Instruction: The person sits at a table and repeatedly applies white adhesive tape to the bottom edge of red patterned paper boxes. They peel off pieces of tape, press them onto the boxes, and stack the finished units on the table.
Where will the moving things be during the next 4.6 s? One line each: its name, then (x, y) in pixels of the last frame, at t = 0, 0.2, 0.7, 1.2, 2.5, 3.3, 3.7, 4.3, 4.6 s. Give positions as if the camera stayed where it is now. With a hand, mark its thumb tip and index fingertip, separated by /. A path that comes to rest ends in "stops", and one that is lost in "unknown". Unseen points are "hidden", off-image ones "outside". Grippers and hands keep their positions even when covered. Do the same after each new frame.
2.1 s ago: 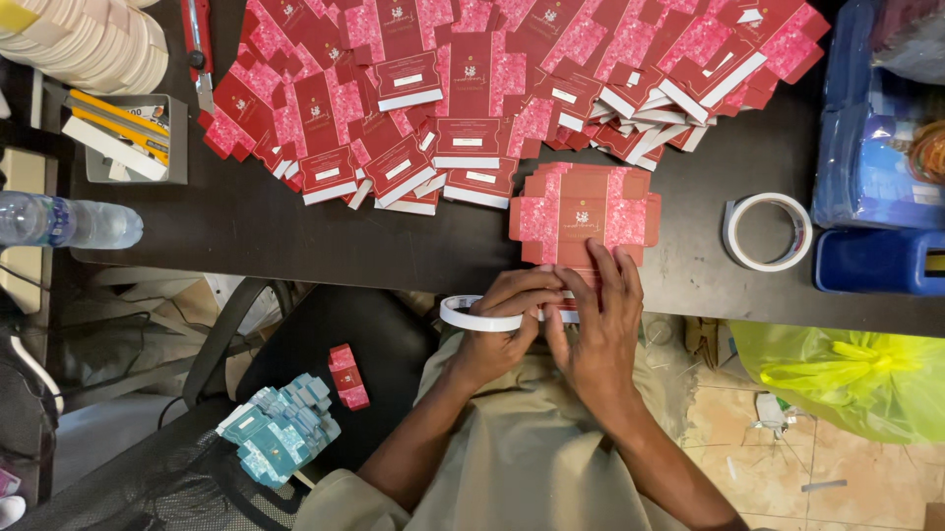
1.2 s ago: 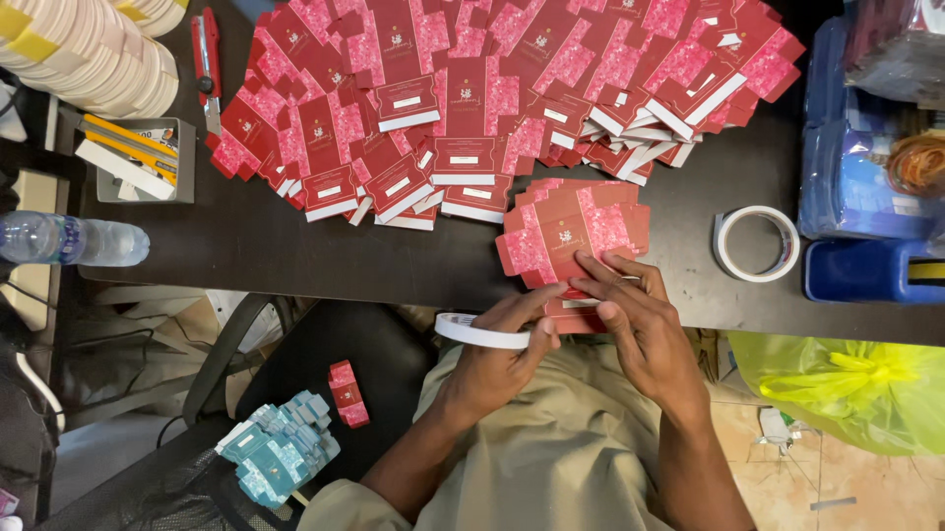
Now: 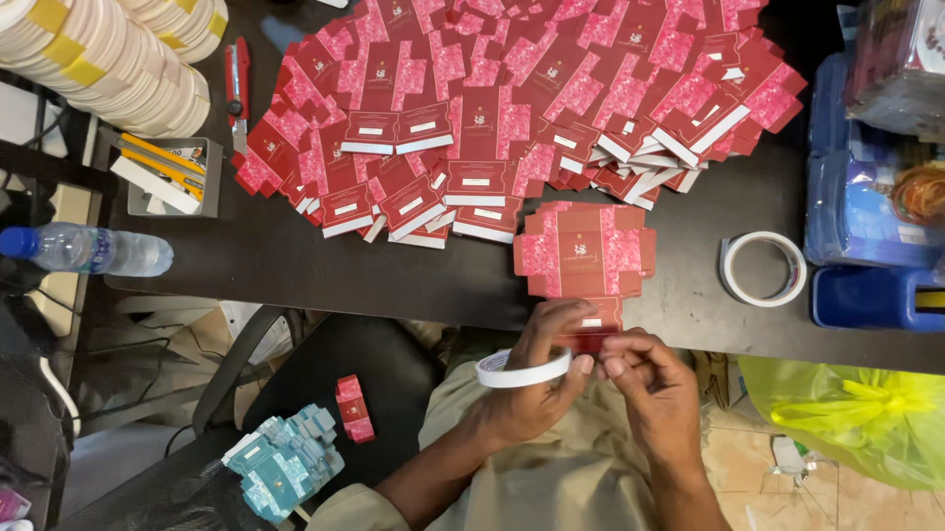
white adhesive tape roll: (523, 366) (542, 375) (545, 368) (539, 361) (491, 341) (491, 351) (493, 356) (495, 347) (436, 349)
flat red patterned paper box: (583, 265) (583, 265) (583, 265) (582, 266) (581, 267) (583, 267) (582, 263) (578, 268) (548, 238)
left hand: (584, 356)/(588, 311) (569, 396)/(601, 330) (616, 381)/(616, 334) (590, 342)/(591, 341) (550, 333)/(568, 326) (549, 334)/(569, 327) (538, 338)/(565, 322) (556, 335)/(576, 312) (513, 330)/(519, 307)
right hand: (609, 365)/(610, 347) (591, 368)/(573, 351) (626, 363)/(631, 340) (644, 346)/(638, 329) (617, 336)/(625, 322) (571, 331)/(582, 301) (568, 329)/(562, 296) (598, 329)/(570, 307) (660, 357)/(632, 308)

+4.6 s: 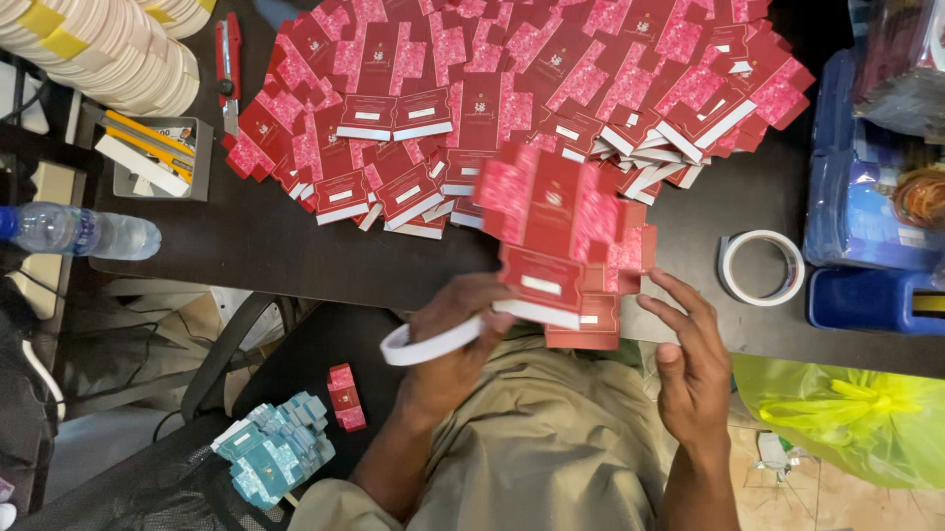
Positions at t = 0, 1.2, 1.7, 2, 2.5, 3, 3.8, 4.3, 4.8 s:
white adhesive tape roll: (433, 339) (531, 356) (540, 359) (538, 359) (536, 357) (531, 356) (482, 342) (481, 340) (475, 334)
flat red patterned paper box: (549, 229) (422, 121) stops
flat red patterned paper box: (602, 273) (602, 273) (595, 252) (593, 253) (590, 252) (589, 254) (584, 256) (584, 255) (579, 262)
left hand: (512, 322)/(518, 299) (594, 337)/(597, 331) (602, 343)/(595, 336) (599, 337)/(593, 334) (600, 341)/(592, 336) (603, 349)/(589, 331) (544, 318)/(561, 306) (542, 316)/(561, 304) (526, 332)/(563, 314)
right hand: (660, 353)/(632, 302) (630, 341)/(618, 335) (634, 333)/(625, 320) (626, 332)/(621, 320) (635, 325)/(624, 321) (618, 328)/(625, 322) (616, 325)/(625, 318) (552, 320)/(565, 301) (558, 350)/(571, 302)

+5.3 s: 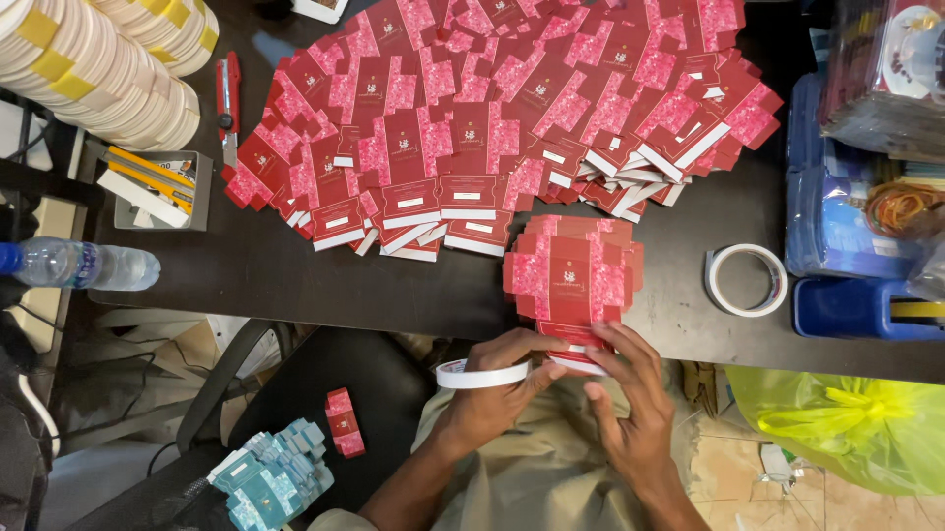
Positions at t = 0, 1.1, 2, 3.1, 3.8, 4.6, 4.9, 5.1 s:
white adhesive tape roll: (483, 372) (462, 362) (517, 389) (509, 376) (523, 382) (482, 367) stops
flat red patterned paper box: (570, 288) (583, 283) (413, 188) stops
left hand: (563, 367)/(568, 346) (539, 347)/(538, 320) (585, 367)/(583, 343) (578, 356)/(576, 338) (597, 360)/(584, 351) (542, 343)/(566, 336) stops
right hand: (586, 391)/(578, 351) (621, 380)/(591, 368) (597, 382)/(597, 370) (601, 366)/(618, 346) (601, 363)/(618, 349) (611, 353)/(619, 349) (611, 350)/(620, 347) (592, 341)/(607, 321)

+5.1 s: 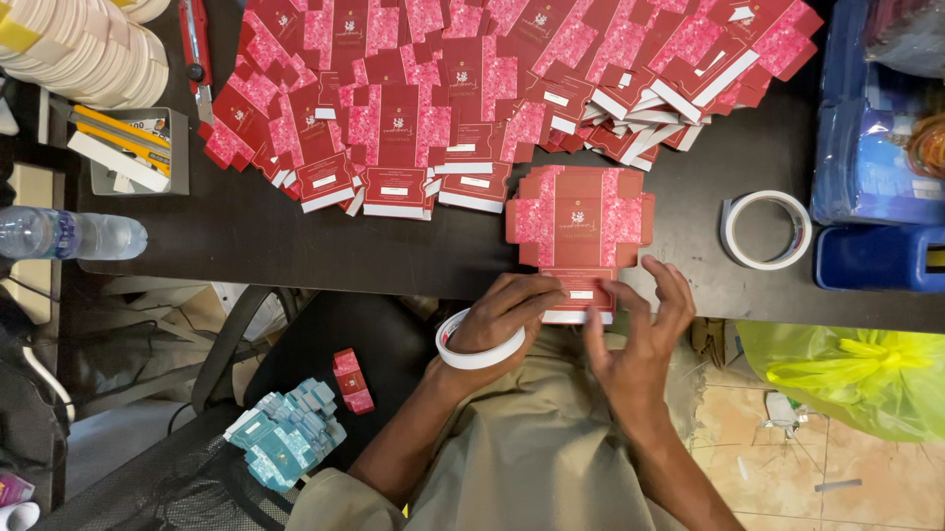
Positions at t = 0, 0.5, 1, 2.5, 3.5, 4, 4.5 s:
white adhesive tape roll: (480, 338) (480, 339) (455, 343) (503, 345) (523, 349) (525, 349) (476, 331)
flat red patterned paper box: (577, 235) (578, 235) (579, 235) (332, 75) stops
left hand: (536, 305)/(564, 299) (529, 305)/(561, 293) (505, 301)/(538, 285) (567, 316)/(567, 301) (599, 321)/(587, 319) (598, 320)/(585, 319) (541, 303)/(555, 290)
right hand: (593, 301)/(610, 280) (549, 301)/(555, 264) (563, 323)/(565, 265) (589, 330)/(585, 313) (626, 322)/(614, 288) (621, 309)/(613, 281) (614, 304)/(613, 279)

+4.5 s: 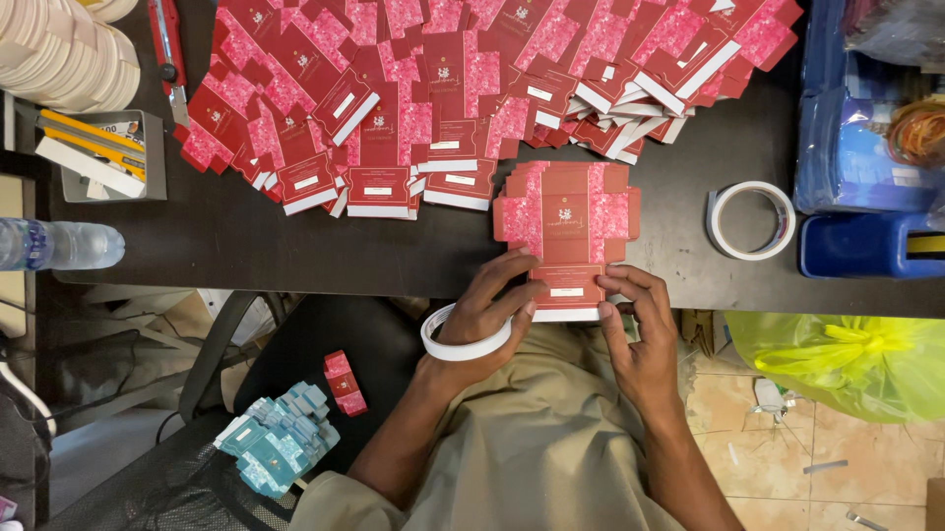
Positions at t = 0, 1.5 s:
right hand: (605, 299)/(603, 274) (539, 320)/(544, 273)

